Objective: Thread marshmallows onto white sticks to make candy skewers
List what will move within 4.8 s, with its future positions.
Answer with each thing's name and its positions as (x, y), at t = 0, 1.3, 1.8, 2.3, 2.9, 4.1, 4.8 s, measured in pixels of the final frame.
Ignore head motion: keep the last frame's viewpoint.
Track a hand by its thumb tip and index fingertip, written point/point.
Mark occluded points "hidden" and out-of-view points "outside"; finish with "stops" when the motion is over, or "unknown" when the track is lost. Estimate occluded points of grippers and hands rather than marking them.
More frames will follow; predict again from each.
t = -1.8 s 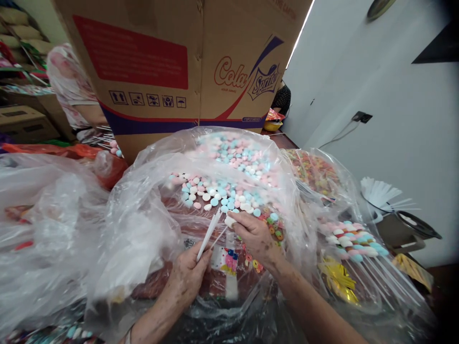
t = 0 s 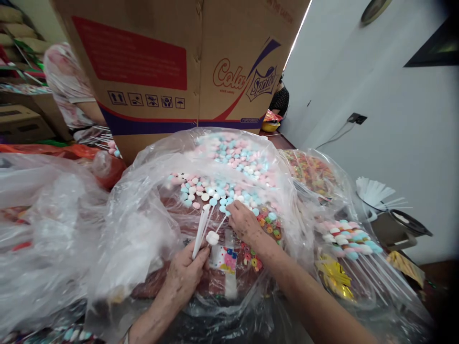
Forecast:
blue and white marshmallow: hidden (234, 212) (231, 215) (227, 218) (216, 228) (243, 205) (236, 218)
right hand: (233, 217)/(226, 218) (234, 212)/(233, 207) (232, 216)/(230, 208) (229, 221)/(223, 212) (221, 233)/(211, 222) (243, 211)/(241, 203) (275, 240)/(271, 245)

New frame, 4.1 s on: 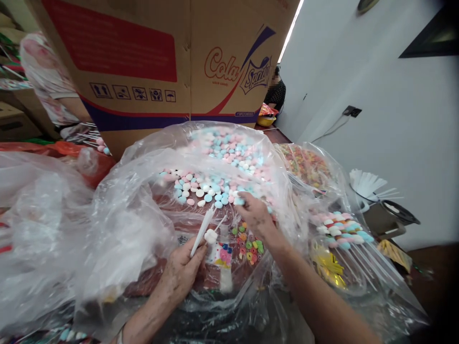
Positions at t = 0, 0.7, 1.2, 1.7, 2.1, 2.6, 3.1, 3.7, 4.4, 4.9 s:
bundle of white sticks: (202, 232) (199, 230) (199, 230) (200, 232) (210, 238) (212, 237) (204, 233) stops
single white stick: (219, 224) (220, 223) (220, 222) (221, 223) (227, 231) (227, 232) (225, 222) (225, 222) (218, 226) hidden
blue and white marshmallow: (239, 200) (231, 213) (231, 213) (231, 213) (231, 213) (231, 213) (231, 213) (234, 208) (224, 217) (221, 224)
red ring candy: hidden hidden hidden hidden (238, 221) (233, 223) (219, 231) stops
left hand: (207, 246)/(204, 263) (207, 246)/(207, 256) (207, 247)/(205, 258) (208, 248)/(207, 257) (210, 251)/(211, 262) (211, 251)/(214, 259) (208, 248)/(208, 260) (207, 247)/(211, 253) (207, 246)/(209, 256) (207, 246)/(205, 262)
right hand: (238, 206)/(236, 198) (271, 234)/(266, 239) (260, 235)/(256, 238) (253, 235)/(248, 236) (240, 223)/(237, 223) (235, 228)/(231, 224) (234, 214)/(227, 206) (234, 210)/(230, 203) (228, 222)/(219, 211) (226, 230)/(212, 219)

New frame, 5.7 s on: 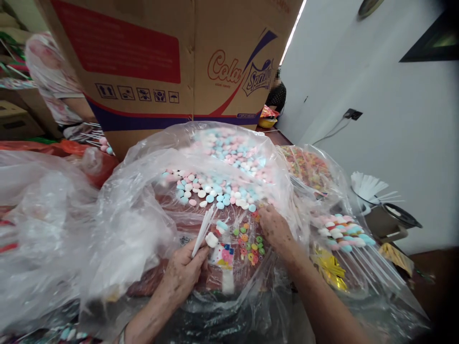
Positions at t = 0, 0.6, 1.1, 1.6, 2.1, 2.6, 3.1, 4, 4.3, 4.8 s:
bundle of white sticks: (203, 230) (204, 231) (210, 237) (211, 238) (204, 234) (201, 234) (198, 233) (197, 233) (197, 232) (201, 231)
blue and white marshmallow: (222, 226) (223, 228) (227, 232) (227, 235) (223, 233) (221, 230) (219, 229) stops
orange ring candy: hidden hidden (242, 221) (233, 229) (229, 228) (226, 224) (224, 222) stops
left hand: (209, 247)/(206, 263) (210, 248)/(206, 262) (210, 252)/(213, 259) (211, 252)/(214, 262) (211, 250)/(206, 267) (210, 249)/(205, 267) (210, 247)/(205, 264) (209, 247)/(206, 259) (210, 248)/(206, 261) (208, 246)/(210, 254)
right hand: (263, 217)/(256, 217) (260, 220)/(255, 222) (243, 221)/(241, 219) (233, 233)/(228, 228) (246, 217)/(240, 215) (254, 208)/(248, 202) (238, 220)/(229, 215) (230, 210)/(228, 210) (231, 213)/(224, 213) (232, 212)/(233, 205)

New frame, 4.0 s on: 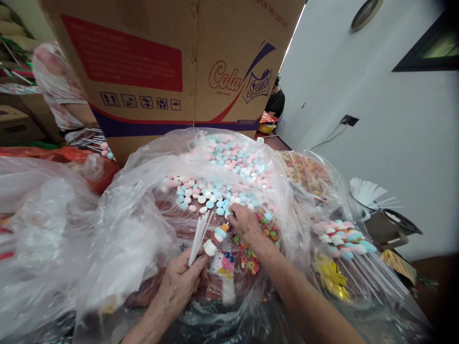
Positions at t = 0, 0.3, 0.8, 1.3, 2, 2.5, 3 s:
white marshmallow: (210, 248) (210, 248) (211, 247) (211, 246) (210, 248) (242, 235) (330, 239)
blue and white marshmallow: (220, 234) (220, 234) (220, 233) (220, 233) (218, 237) (250, 224) hidden
blue and white marshmallow: hidden hidden (232, 218) (229, 219) (223, 229) (257, 214) (336, 224)
right hand: (231, 216)/(228, 216) (232, 219)/(225, 218) (233, 219)/(235, 211) (229, 220)/(227, 212) (224, 232)/(213, 226) (251, 225)/(251, 201) (340, 232)/(327, 219)

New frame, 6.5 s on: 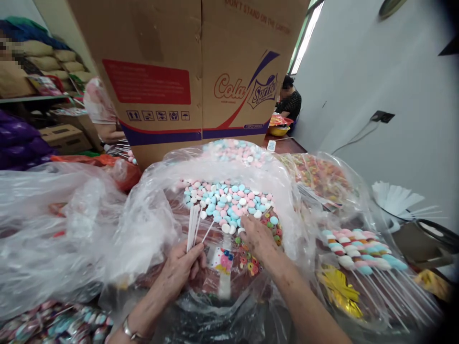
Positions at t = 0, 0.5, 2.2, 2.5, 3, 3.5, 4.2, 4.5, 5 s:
right hand: (246, 232)/(240, 228) (236, 232)/(230, 232) (240, 209)/(234, 213) (239, 222)/(232, 219) (232, 230)/(223, 230) (236, 230)/(230, 231) (227, 233)/(221, 237) (238, 231)/(234, 231) (233, 234)/(228, 235)

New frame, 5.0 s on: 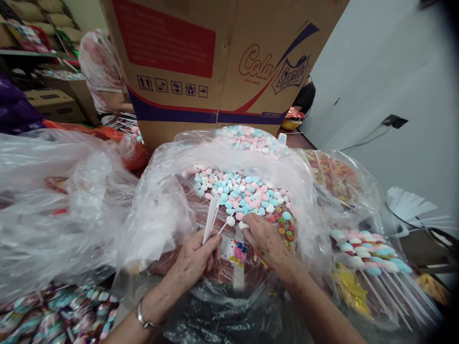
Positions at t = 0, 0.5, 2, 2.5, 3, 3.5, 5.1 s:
bundle of white sticks: (211, 220) (211, 220) (221, 229) (220, 228) (217, 220) hidden (212, 220)
single white stick: (222, 228) (223, 228) (234, 231) (232, 230) hidden hidden hidden
white marshmallow: (243, 225) (244, 222) (249, 215) (246, 215) (222, 230) hidden (223, 226)
left hand: (220, 236)/(220, 245) (221, 237)/(220, 248) (223, 241)/(220, 259) (224, 240)/(223, 254) (224, 238)/(222, 250) unknown
right hand: (247, 226)/(241, 227) (247, 226)/(240, 224) (253, 217)/(246, 208) (249, 220)/(241, 208) (229, 234)/(219, 220) (256, 208)/(250, 210) (242, 224)/(236, 225)

